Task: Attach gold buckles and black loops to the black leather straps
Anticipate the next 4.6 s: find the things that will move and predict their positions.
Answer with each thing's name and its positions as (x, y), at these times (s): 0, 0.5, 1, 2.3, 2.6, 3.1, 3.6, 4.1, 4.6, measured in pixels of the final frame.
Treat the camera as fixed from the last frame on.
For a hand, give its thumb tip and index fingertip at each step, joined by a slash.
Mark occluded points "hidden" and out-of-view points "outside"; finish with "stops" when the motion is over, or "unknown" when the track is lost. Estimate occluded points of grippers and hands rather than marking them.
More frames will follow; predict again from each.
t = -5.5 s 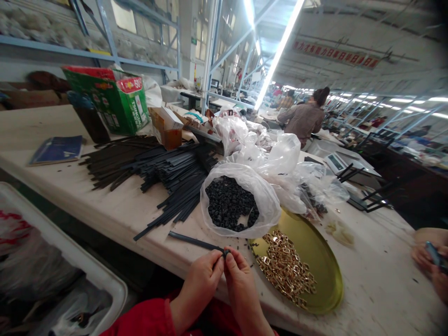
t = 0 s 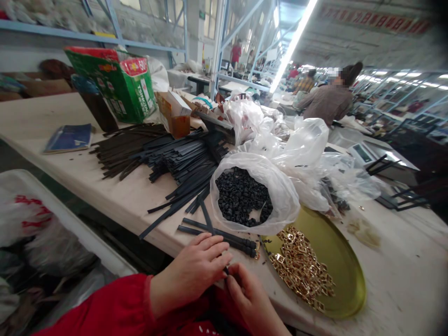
black leather strap: (210, 226) (233, 235) (223, 250) (239, 257) (241, 259) (240, 262) (241, 274) (241, 277) (253, 268)
small black loop: hidden hidden (249, 219) (243, 256) (245, 259) (243, 261) (244, 274) hidden hidden
left hand: (225, 270)/(229, 263) (231, 240)/(228, 246) (231, 246)/(230, 246) (237, 259)/(237, 272) (236, 260)/(234, 275) (235, 262)/(235, 275) (237, 273)/(239, 288) (235, 282)/(230, 297) (241, 272)/(245, 264)
right hand: (228, 276)/(227, 284) (254, 218)/(251, 217) (252, 220)/(250, 218) (244, 260)/(241, 253) (248, 259)/(243, 255) (247, 262)/(241, 255) (247, 268)/(235, 269) (251, 274)/(248, 274) (247, 273)/(239, 272)

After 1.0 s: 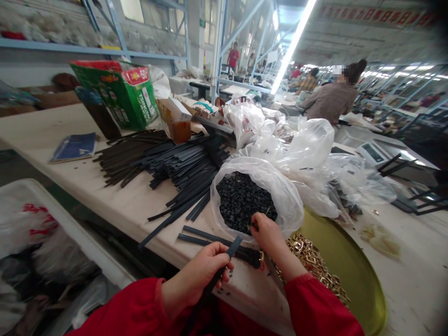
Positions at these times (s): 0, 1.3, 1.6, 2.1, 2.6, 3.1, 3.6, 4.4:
black leather strap: (223, 263) (240, 270) (242, 273) (242, 277) (243, 289) (243, 293) (256, 282) (251, 263)
small black loop: (252, 227) (244, 270) (247, 273) (245, 276) (247, 289) hidden hidden hidden
left hand: (231, 259)/(231, 258) (238, 273)/(238, 288) (237, 274)/(235, 291) (236, 277)/(236, 291) (239, 289)/(241, 305) (236, 300)/(230, 316) (243, 287)/(248, 277) (246, 275)/(247, 285)
right hand: (255, 227)/(252, 225) (245, 275)/(242, 266) (250, 273)/(245, 268) (249, 278)/(242, 267) (249, 283)/(236, 282) (253, 290)/(250, 289) (249, 289)/(241, 286) (279, 257)/(277, 264)

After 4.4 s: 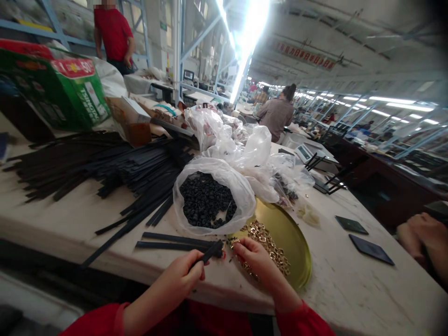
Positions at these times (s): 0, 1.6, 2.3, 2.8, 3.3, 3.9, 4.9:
black leather strap: (209, 253) (200, 268) (208, 263) (209, 265) (206, 270) (208, 269) (199, 234)
gold buckle: (232, 245) hidden (195, 272) (197, 274) (195, 276) (196, 270) hidden
left hand: (203, 264)/(205, 274) (194, 279)/(200, 287) (198, 274)/(194, 283) (199, 276)/(196, 285) (199, 285)/(195, 291) (197, 274)/(190, 283) (196, 239)/(198, 246)

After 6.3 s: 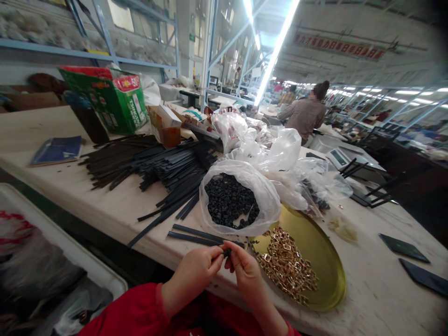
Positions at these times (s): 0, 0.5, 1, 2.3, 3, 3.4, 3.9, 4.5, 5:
black leather strap: (226, 253) (228, 255) (229, 265) (225, 291) (230, 308) (229, 304) (229, 281) (209, 235) (207, 237)
black leather strap: hidden hidden hidden hidden hidden hidden hidden (192, 200) (196, 224)
left hand: (222, 257)/(224, 268) (224, 257)/(224, 258) (219, 263)/(219, 254) (217, 304)/(231, 284) (219, 316)/(231, 299) (222, 310)/(215, 333) (226, 291)/(224, 302) (198, 214)/(197, 216) (197, 225)/(196, 230)
right hand: (231, 253)/(222, 246) (231, 253)/(228, 260) (239, 258)/(227, 266) (226, 294)/(225, 297) (228, 307)/(226, 310) (229, 308)/(222, 299) (229, 284)/(222, 275) (230, 247)/(231, 238) (228, 251)/(223, 247)

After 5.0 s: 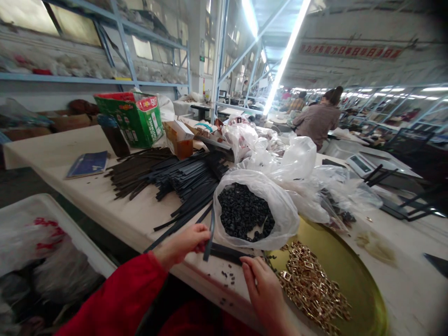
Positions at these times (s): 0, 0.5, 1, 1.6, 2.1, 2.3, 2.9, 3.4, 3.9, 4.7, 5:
black leather strap: (210, 235) (215, 270) (221, 257) (222, 245) (246, 254) (246, 255) (240, 258) (240, 269) (240, 279) (239, 290) (242, 292)
small black loop: hidden hidden hidden (253, 222) (258, 244) (258, 249) (248, 253) (250, 267) (249, 277) (244, 288) (245, 289)
left hand: (211, 236)/(211, 241) (219, 242)/(222, 243) (226, 239)/(230, 238) (230, 234)/(236, 224) (240, 259)/(244, 264) (238, 260)/(239, 268) (235, 261)/(237, 270) (232, 274)/(236, 285) (233, 283)/(238, 298) (235, 292)/(237, 308) (241, 294)/(243, 311)
right hand: (244, 266)/(239, 261) (219, 286)/(224, 296) (248, 225)/(245, 216) (256, 225)/(253, 224) (261, 243)/(260, 242) (261, 246)/(262, 247) (256, 257)/(253, 248) (250, 270)/(245, 252) (250, 278)/(243, 258) (243, 294)/(237, 287) (246, 291)/(238, 288)

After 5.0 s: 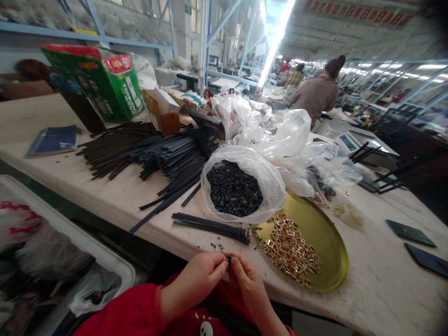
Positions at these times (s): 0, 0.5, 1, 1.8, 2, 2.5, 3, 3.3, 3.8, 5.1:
black leather strap: (227, 260) (231, 257) (239, 248) (243, 254) (240, 255) (237, 245) (235, 247) (231, 250) (231, 266) (237, 270)
gold buckle: hidden hidden hidden hidden hidden hidden hidden (250, 246) (237, 263) (230, 273)
left hand: (226, 263)/(228, 276) (227, 265)/(224, 273) (235, 248)/(235, 251) (239, 257)/(234, 266) (234, 258)/(230, 265) (242, 251)/(240, 255) (239, 254)/(237, 259) (231, 253)/(227, 264) (231, 270)/(229, 282) (225, 272)/(223, 283)
right hand: (232, 260)/(224, 258) (240, 251)/(237, 253) (249, 244)/(246, 254) (267, 217)/(270, 215) (269, 217)/(271, 217) (244, 254)/(242, 249) (239, 258)/(239, 250) (253, 251)/(252, 244) (241, 264)/(237, 260) (237, 267)/(236, 273)

